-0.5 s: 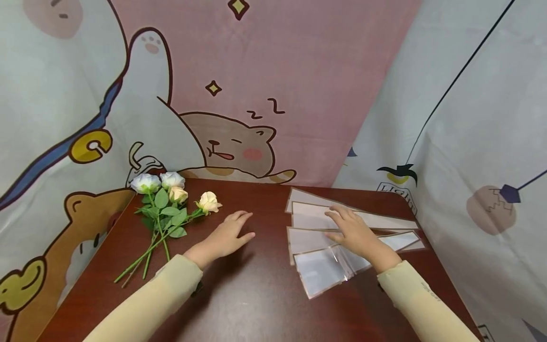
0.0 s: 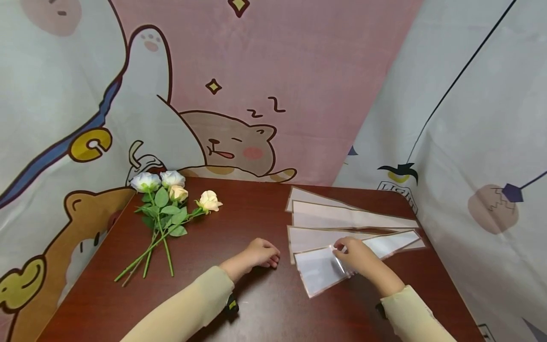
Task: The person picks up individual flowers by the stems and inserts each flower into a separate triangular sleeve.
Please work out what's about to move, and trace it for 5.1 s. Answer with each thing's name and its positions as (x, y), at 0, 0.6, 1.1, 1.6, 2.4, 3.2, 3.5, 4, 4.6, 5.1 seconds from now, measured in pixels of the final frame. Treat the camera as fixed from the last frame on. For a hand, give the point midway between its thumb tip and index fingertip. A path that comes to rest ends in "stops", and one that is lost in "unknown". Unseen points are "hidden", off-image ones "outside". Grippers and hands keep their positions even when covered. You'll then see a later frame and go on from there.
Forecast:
white triangular flower sleeve: (350, 257) (351, 257) (352, 256) (352, 256) (351, 257) (342, 250) (335, 248) stops
left hand: (281, 255) (296, 260) (300, 259) (303, 262) (309, 270) (290, 252) (281, 247) (282, 243) (284, 244) (279, 246)
right hand: (336, 251) (337, 265) (334, 263) (333, 263) (330, 263) (304, 251) (297, 248) (288, 245) stops

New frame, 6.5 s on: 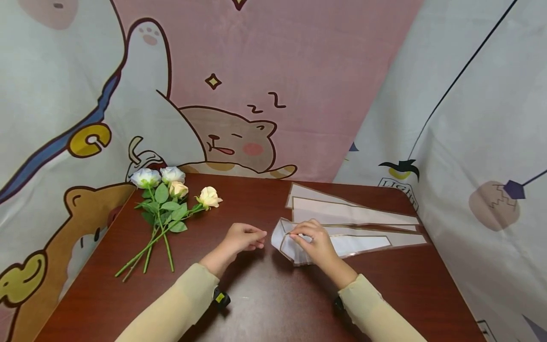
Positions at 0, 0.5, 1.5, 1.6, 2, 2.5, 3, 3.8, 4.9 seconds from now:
pale blue-white rose with leafy stem: (158, 210) (158, 210) (157, 210) (157, 210) (158, 211) (158, 208) (146, 194) (138, 168) (169, 180)
left hand: (267, 235) (189, 222) (162, 225) (162, 224) (163, 226) (162, 218) (155, 209) (158, 189) (208, 199)
right hand: (293, 237) (303, 237) (304, 238) (304, 238) (304, 238) (304, 238) (304, 238) (303, 237) (298, 234)

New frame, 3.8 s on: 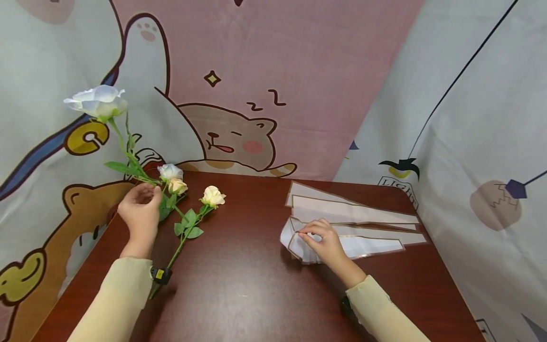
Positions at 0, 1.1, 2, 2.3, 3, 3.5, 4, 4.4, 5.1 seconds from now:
white triangular flower sleeve: (341, 246) (337, 245) (333, 245) (330, 245) (327, 244) (326, 243) stops
pale blue-white rose with leafy stem: (137, 166) (168, 178) (197, 191) (202, 194) (211, 195) (210, 197) (212, 201) (207, 200) (210, 205)
left hand: (157, 187) (207, 197) (237, 209) (241, 213) (249, 217) (250, 217) (254, 218) (249, 217) (252, 220)
right hand: (303, 235) (298, 232) (293, 230) (290, 229) (286, 230) (284, 229) stops

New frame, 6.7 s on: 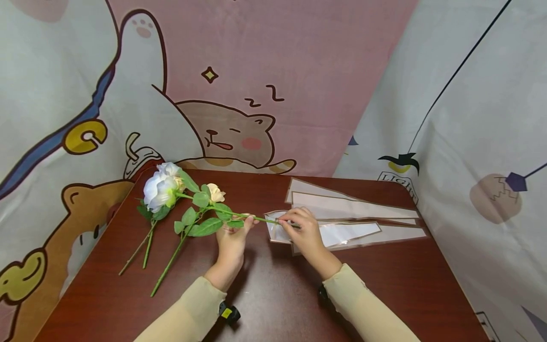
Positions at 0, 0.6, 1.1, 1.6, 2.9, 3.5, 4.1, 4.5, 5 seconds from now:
pale blue-white rose with leafy stem: (209, 208) (209, 210) (210, 213) (207, 209) (218, 209) (223, 203) (222, 209) (224, 211) (229, 211)

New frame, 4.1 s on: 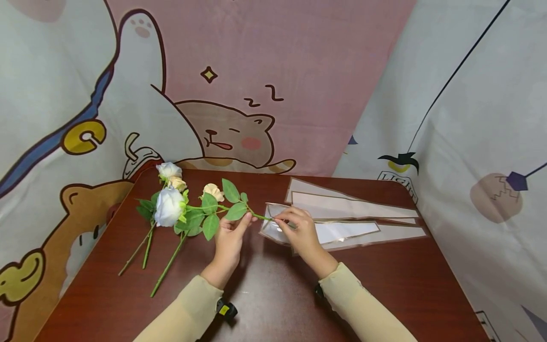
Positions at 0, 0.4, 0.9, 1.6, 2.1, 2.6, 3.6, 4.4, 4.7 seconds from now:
white triangular flower sleeve: (319, 230) (319, 228) (321, 227) (320, 228) (319, 228) (319, 234) (319, 235) (319, 243) (322, 248)
pale blue-white rose with leafy stem: (221, 209) (223, 211) (228, 211) (228, 213) (232, 215) (234, 212) (241, 213) (249, 211) (251, 212)

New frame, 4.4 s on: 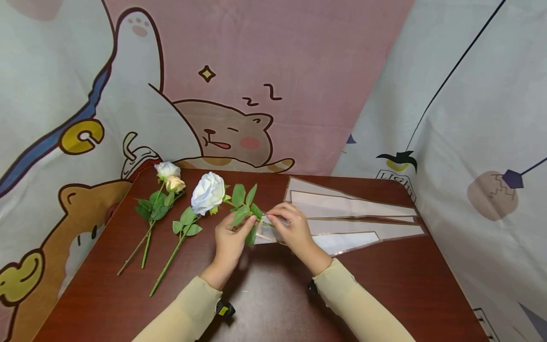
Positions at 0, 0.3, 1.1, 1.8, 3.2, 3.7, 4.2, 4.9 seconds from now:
pale blue-white rose with leafy stem: (248, 210) (249, 211) (251, 215) (259, 223) (255, 217) (259, 219) stops

